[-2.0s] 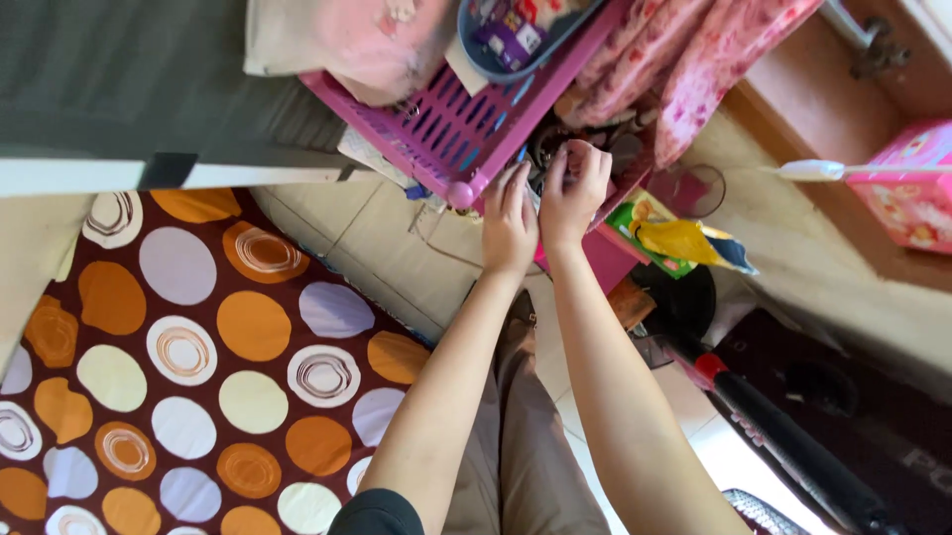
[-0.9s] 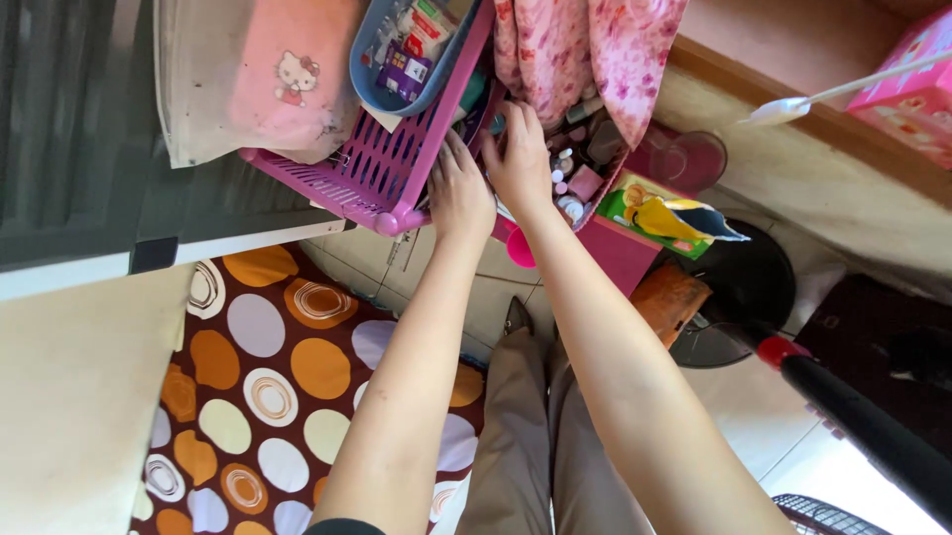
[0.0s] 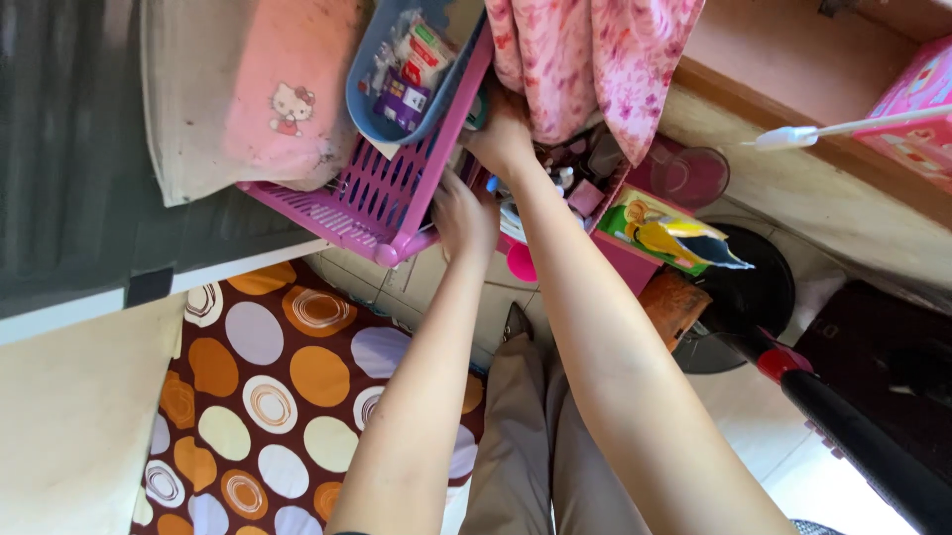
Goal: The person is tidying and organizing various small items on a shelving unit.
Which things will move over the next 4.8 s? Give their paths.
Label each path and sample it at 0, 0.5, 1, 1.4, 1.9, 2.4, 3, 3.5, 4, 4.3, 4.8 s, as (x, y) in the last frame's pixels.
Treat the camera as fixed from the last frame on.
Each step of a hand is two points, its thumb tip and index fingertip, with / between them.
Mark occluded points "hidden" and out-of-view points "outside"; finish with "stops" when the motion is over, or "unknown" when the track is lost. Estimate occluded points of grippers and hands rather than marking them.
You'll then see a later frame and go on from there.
spray can with teal cap: (476, 108) (536, 155) (504, 127) outside outside outside hidden hidden hidden hidden hidden
bright pink plastic mug: (522, 262) (522, 262) (522, 262) (522, 262) (522, 262) (522, 262) (522, 262) (522, 262) (522, 262) (522, 262) (546, 272)
left hand: (484, 190)/(437, 159) (534, 214)/(480, 186) (516, 170)/(461, 127) (482, 15)/outside (465, 26)/(457, 2) (440, 35)/outside (482, 154)/(464, 96) (522, 316)/(517, 285) (495, 335)/(465, 314) (521, 334)/(499, 309) (545, 282)/(518, 261)
right hand: (449, 128)/(477, 74) (526, 150)/(606, 103) (485, 167)/(488, 60) (469, 10)/outside outside (444, 12)/outside (522, 81)/(545, 18) (535, 276)/(546, 243) (524, 330)/(540, 299) (533, 334)/(553, 306) (558, 282)/(582, 266)

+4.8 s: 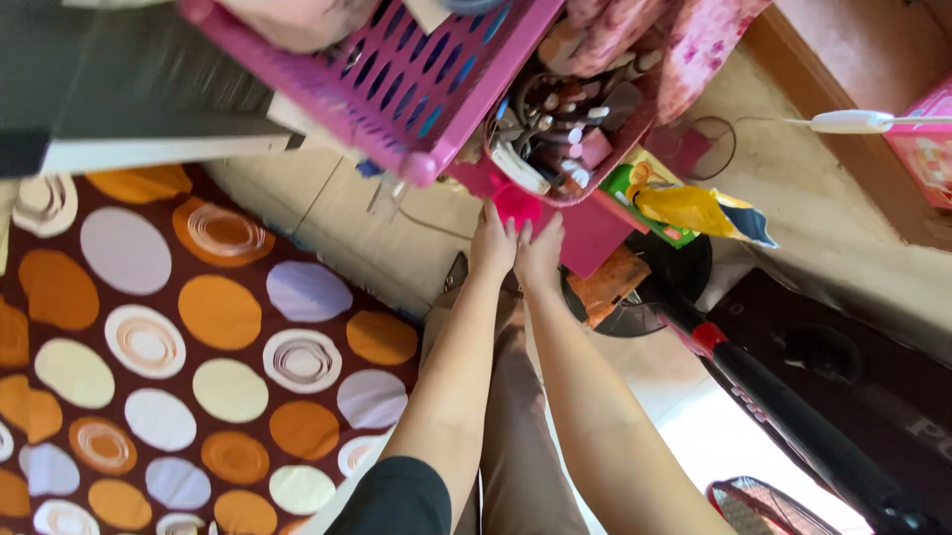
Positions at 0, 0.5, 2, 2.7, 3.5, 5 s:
bright pink plastic mug: (518, 207) (529, 238) outside outside outside outside
left hand: (512, 218)/(486, 191) (526, 242)/(506, 222) outside outside outside (537, 121)/(526, 77)
right hand: (528, 219)/(555, 206) (549, 239)/(557, 236) outside outside outside (587, 111)/(612, 59)

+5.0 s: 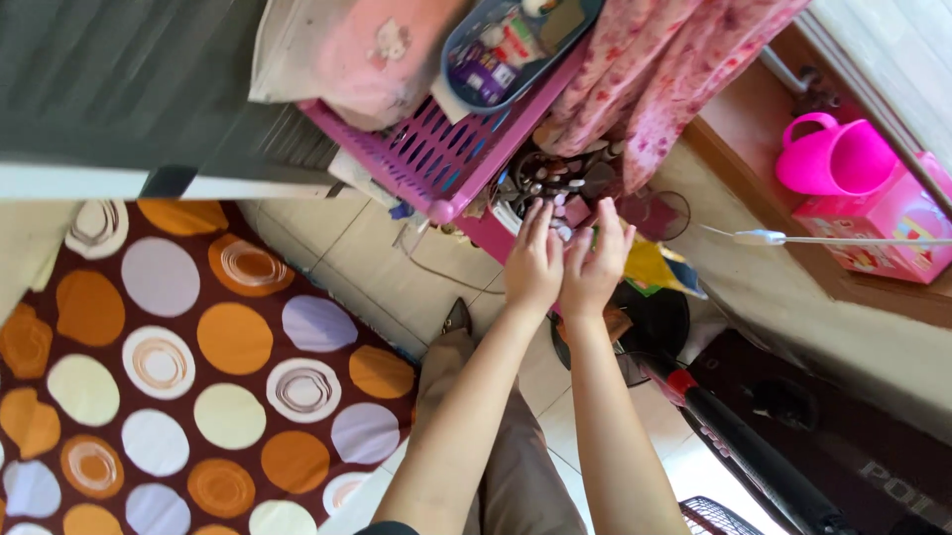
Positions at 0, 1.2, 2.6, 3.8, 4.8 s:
left hand: (553, 231)/(547, 202) (422, 343)/(402, 325) (416, 331)/(390, 314) (410, 271)/(387, 260) (385, 208)/(365, 196)
right hand: (586, 231)/(603, 203) (426, 343)/(430, 318) (418, 332)/(422, 303) (411, 271)/(412, 248) (389, 208)/(399, 191)

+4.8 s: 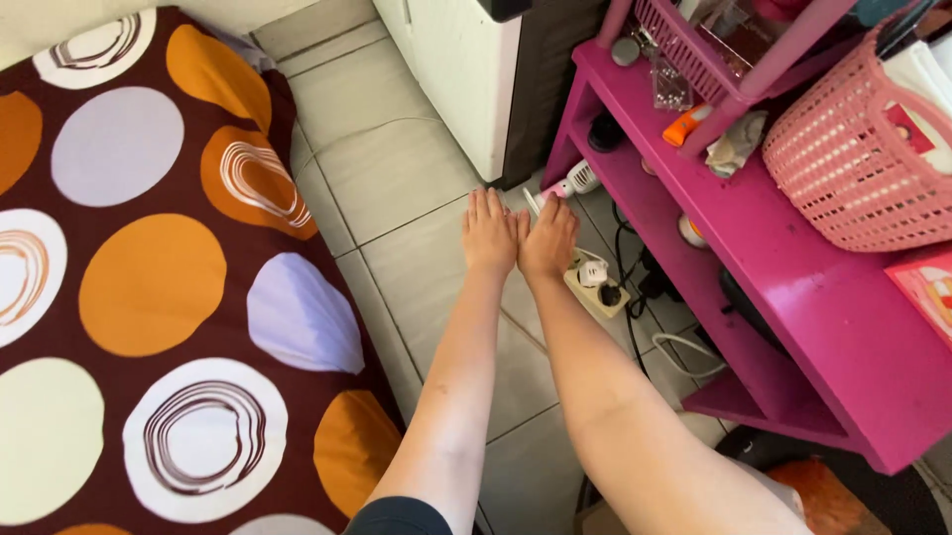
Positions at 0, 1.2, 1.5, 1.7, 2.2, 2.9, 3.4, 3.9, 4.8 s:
pink and white mini fan: (567, 184) (570, 189) (543, 174) (562, 133) (781, 47) outside outside outside outside
left hand: (513, 212)/(490, 186) (516, 193)/(494, 180) (498, 187)/(492, 192) (507, 171)/(510, 182) (662, 128)/(665, 118) (894, 136)/(909, 103) (872, 177)/(888, 101) (808, 170)/(825, 134) (849, 187)/(863, 142)
right hand: (523, 209)/(553, 189) (541, 190)/(565, 202) (508, 192)/(533, 204) (519, 172)/(537, 168) (653, 119)/(664, 99) (887, 132)/(906, 97) (858, 126)/(886, 95) (817, 143)/(856, 126) (842, 173)/(865, 209)

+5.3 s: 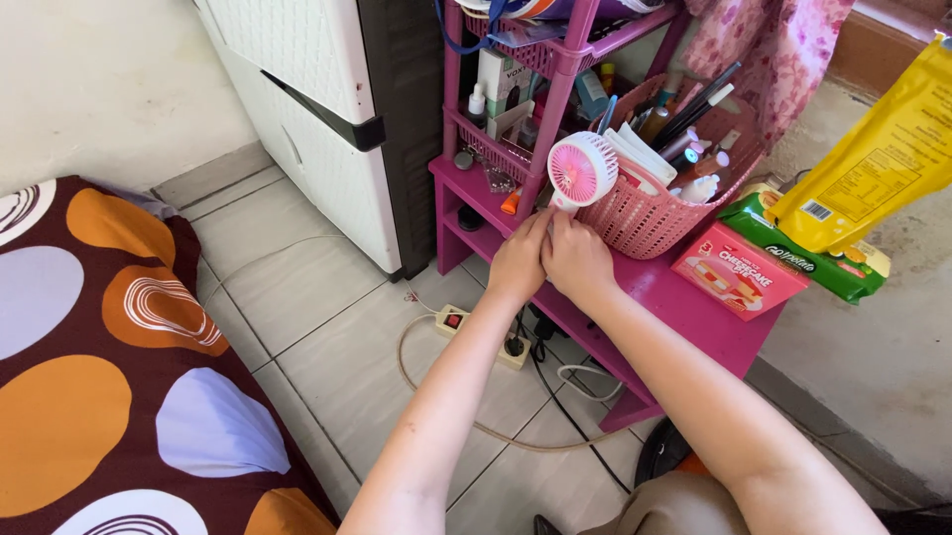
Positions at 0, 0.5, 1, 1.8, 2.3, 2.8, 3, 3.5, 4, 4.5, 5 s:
pink and white mini fan: (577, 178) (560, 215) stops
black and maroon folding umbrella: hidden hidden hidden hidden hidden hidden hidden hidden (558, 372) (539, 379) (520, 378)
left hand: (546, 241)/(550, 205) (469, 269)/(467, 231) (430, 325)/(423, 284) (444, 344)/(439, 305) (527, 359)/(531, 327) (533, 360)/(529, 335) (535, 351)/(528, 340) (540, 353)/(538, 353) (555, 369)/(542, 370) (536, 345)/(550, 365) (506, 379)/(502, 383)
right hand: (546, 235)/(559, 223) (468, 266)/(473, 244) (428, 321)/(426, 289) (442, 338)/(441, 310) (525, 350)/(535, 329) (543, 338)/(547, 338) (550, 335)/(548, 333) (549, 354)/(537, 349) (551, 376)/(562, 368) (522, 393)/(542, 394) (558, 372)/(572, 392)

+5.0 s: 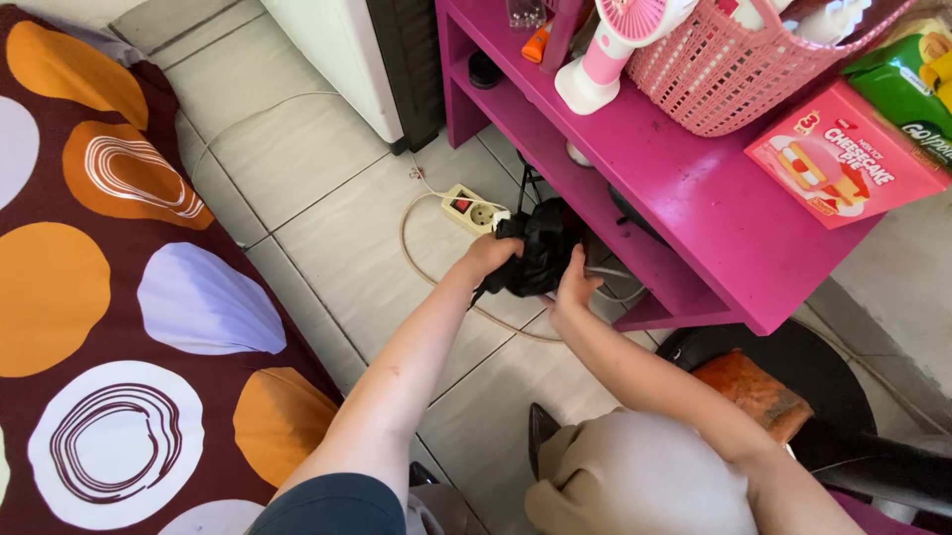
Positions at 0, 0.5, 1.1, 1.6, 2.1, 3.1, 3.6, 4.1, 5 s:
black and maroon folding umbrella: (535, 250) (531, 265) (524, 275) (519, 282) (436, 249) (347, 179) hidden hidden hidden
left hand: (520, 249)/(515, 253) (529, 254)/(529, 267) (524, 277)/(524, 281) (507, 300)/(507, 294) (436, 275)/(427, 265) (348, 221)/(334, 215) unknown
right hand: (578, 246)/(591, 268) (546, 261)/(555, 260) (541, 273)/(549, 274) (528, 295)/(548, 289) (459, 272)/(468, 260) (387, 199)/(404, 176) unknown

